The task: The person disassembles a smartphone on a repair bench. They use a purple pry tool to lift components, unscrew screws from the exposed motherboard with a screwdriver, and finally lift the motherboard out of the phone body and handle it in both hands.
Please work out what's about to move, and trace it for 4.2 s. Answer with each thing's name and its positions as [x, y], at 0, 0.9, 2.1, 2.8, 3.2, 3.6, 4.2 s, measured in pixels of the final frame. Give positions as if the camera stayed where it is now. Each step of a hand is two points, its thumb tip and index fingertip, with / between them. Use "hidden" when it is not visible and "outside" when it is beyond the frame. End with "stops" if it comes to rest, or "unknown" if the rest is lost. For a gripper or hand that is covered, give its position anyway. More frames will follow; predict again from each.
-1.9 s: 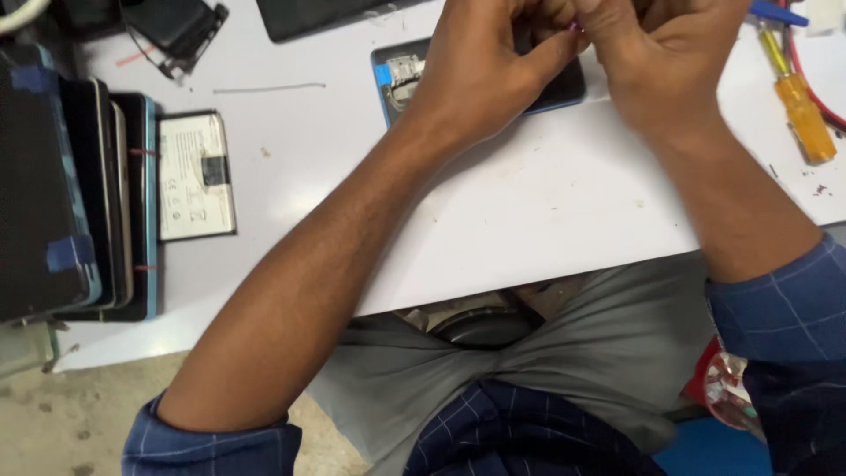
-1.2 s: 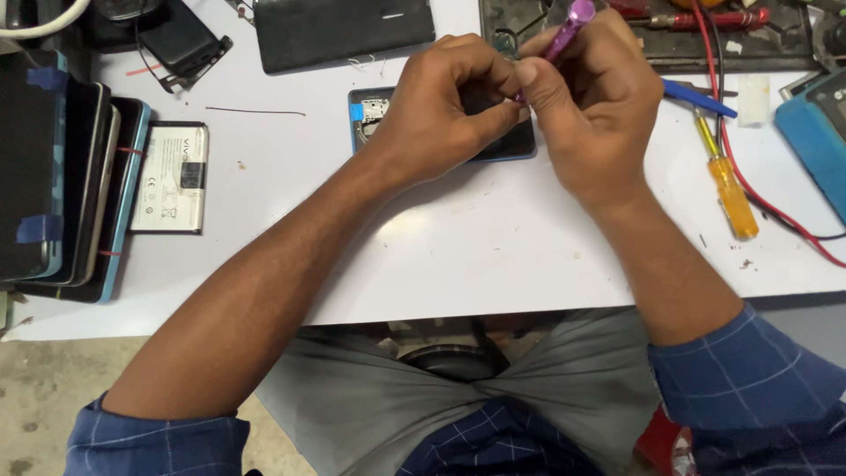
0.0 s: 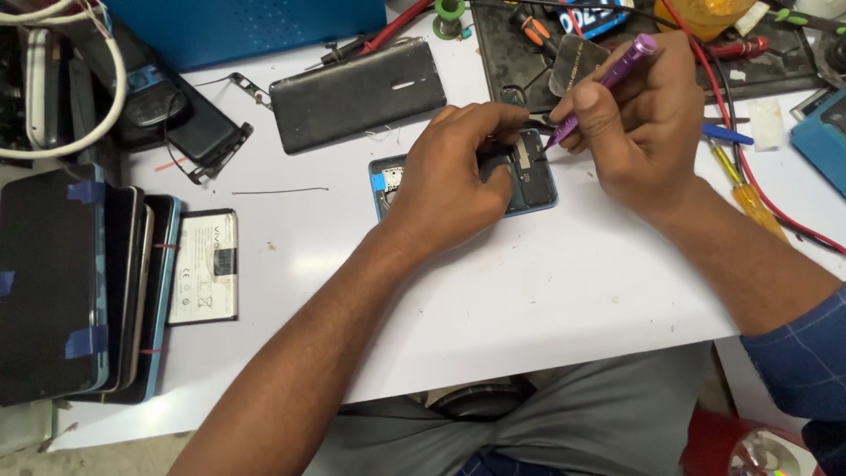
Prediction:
purple precision screwdriver: [601, 87] [596, 92] [590, 105] [581, 110] [581, 106] [577, 104] [583, 97]
left hand: [494, 171]/[519, 118] [563, 151]/[567, 134] [561, 149]/[565, 136] [568, 153]/[569, 131] [571, 151]/[552, 145] [563, 148]/[557, 138] [568, 147]/[553, 136]
right hand: [588, 83]/[619, 77] [553, 114]/[589, 101] [608, 111]/[605, 90] [590, 99]/[574, 101] [573, 110]/[577, 106] [586, 97]/[568, 97] [589, 88]/[587, 84]

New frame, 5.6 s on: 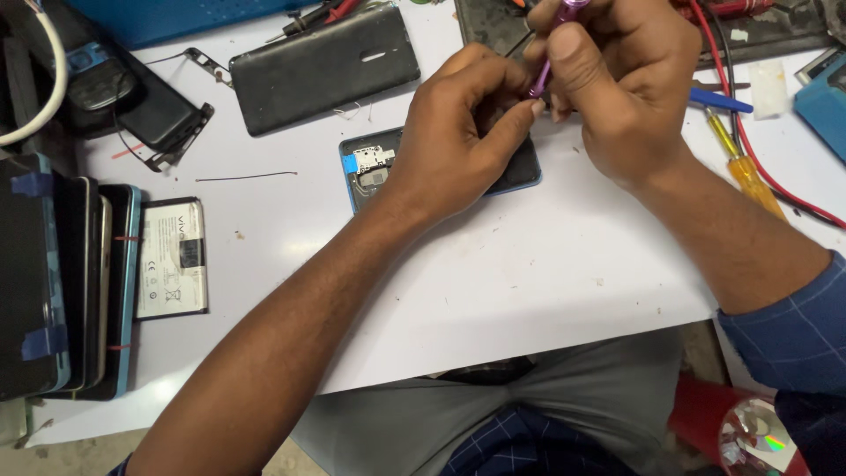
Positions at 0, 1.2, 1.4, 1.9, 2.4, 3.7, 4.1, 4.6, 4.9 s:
purple precision screwdriver: [551, 56] [548, 54] [544, 65] [542, 61] [546, 60] [587, 62] [570, 51] [563, 50] [563, 49]
left hand: [531, 111]/[527, 94] [539, 115]/[519, 110] [531, 116]/[524, 100] [533, 118]/[524, 103] [534, 122]/[519, 115] [491, 121]/[512, 82] [491, 138]/[488, 114] stops
right hand: [565, 30]/[548, 29] [535, 29]/[541, 21] [556, 25]/[540, 31] [555, 47]/[537, 42] [566, 49]/[541, 44] outside/[588, 50] [618, 10]/[582, 38] [593, 19]/[583, 6] [587, 16]/[584, 8]

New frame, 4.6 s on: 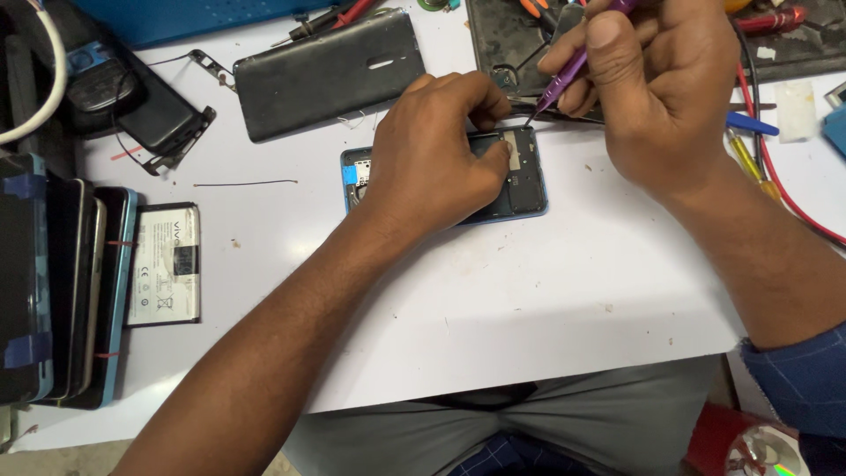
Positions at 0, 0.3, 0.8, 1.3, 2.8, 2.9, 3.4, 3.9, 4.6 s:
purple precision screwdriver: [576, 61] [576, 60] [574, 60] [566, 56] [571, 61] [571, 59] [566, 60] [559, 68] [567, 58]
left hand: [498, 149]/[497, 122] [501, 150]/[497, 122] [507, 137]/[510, 96] [542, 105]/[548, 79] [553, 103]/[553, 84] [554, 104]/[546, 90] [555, 107]/[550, 84] [552, 112]/[543, 91] [548, 105]/[541, 87]
right hand: [609, 29]/[599, 15] [603, 25]/[599, 17] [577, 47]/[575, 52] [561, 35]/[555, 49] [596, 28]/[561, 52] [597, 28]/[558, 54] [591, 31]/[559, 57] [585, 42]/[571, 82] [596, 34]/[562, 62]

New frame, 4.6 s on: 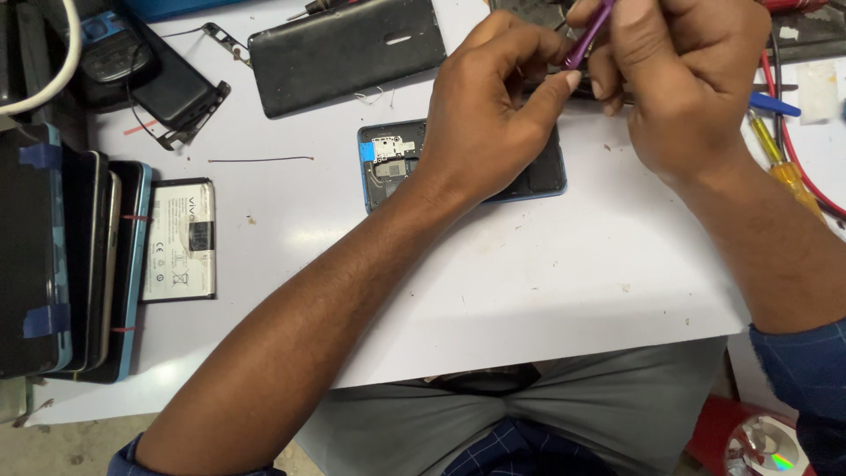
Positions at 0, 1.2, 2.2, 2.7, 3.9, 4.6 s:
purple precision screwdriver: [595, 29] [587, 51] [580, 48] [572, 53] [557, 47] [550, 63]
left hand: [571, 80]/[565, 61] [580, 84]/[572, 67] [544, 80]/[549, 64] [544, 84]/[547, 67] [539, 77]/[543, 62] [549, 85]/[537, 78]
right hand: [630, 1]/[591, 33] [607, 9]/[593, 31] [613, 9]/[573, 28] [585, 13]/[562, 28] [558, 10]/[539, 23] [548, 36]/[555, 55]

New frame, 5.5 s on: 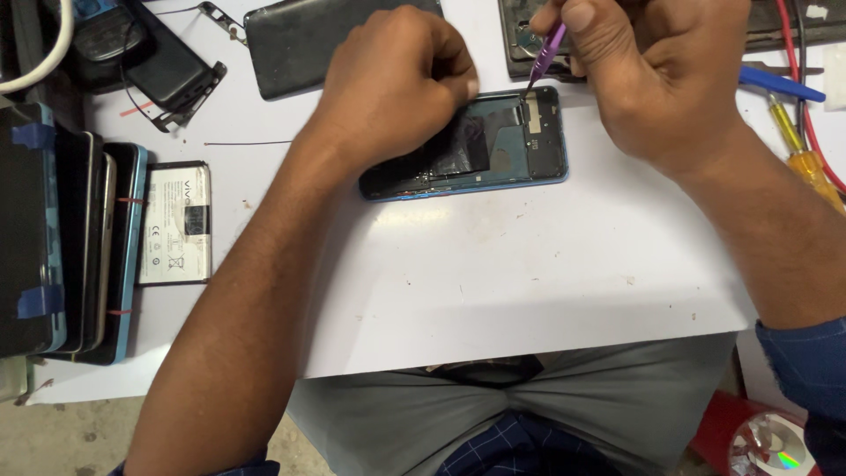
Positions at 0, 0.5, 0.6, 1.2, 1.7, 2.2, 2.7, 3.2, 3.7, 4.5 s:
purple precision screwdriver: [555, 40] [561, 14] [571, 14] [555, 39] [571, 24] [575, 20] [575, 24] [568, 36] [564, 35] [571, 28]
left hand: [472, 79]/[468, 77] [544, 70]/[535, 67] [546, 69]/[538, 63] [570, 56]/[555, 50] [565, 57]/[548, 49] [556, 57]/[555, 43] [551, 66]/[558, 41] [561, 70]/[549, 52] [555, 65]/[542, 57] [551, 63]/[552, 46]
right hand: outside/[544, 26] [543, 49]/[537, 26] [538, 44]/[542, 23] outside/[557, 23] outside/[568, 29] outside/[588, 26] outside/[595, 27] outside/[600, 38] outside/[593, 33] outside/[577, 44]

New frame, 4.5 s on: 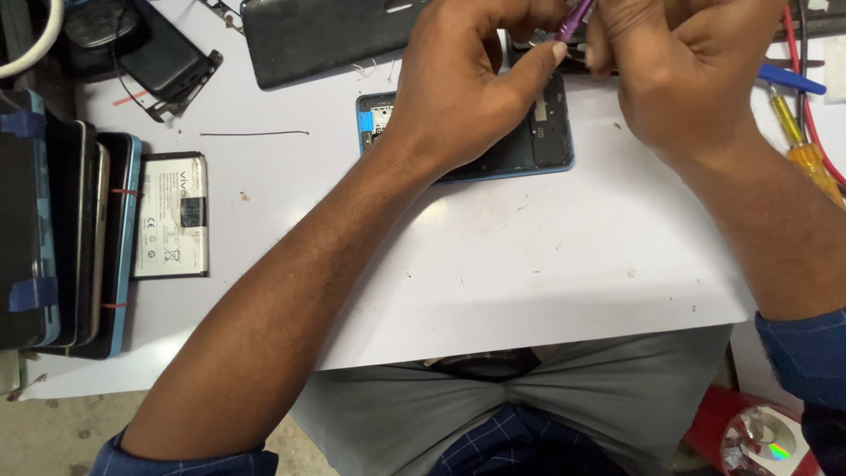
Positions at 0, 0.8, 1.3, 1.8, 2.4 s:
purple precision screwdriver: [576, 17] [564, 25] outside outside outside
left hand: [554, 54]/[556, 36] [563, 54]/[542, 43] [564, 63]/[541, 38] stops
right hand: outside/[582, 33] outside/[594, 18] outside outside outside

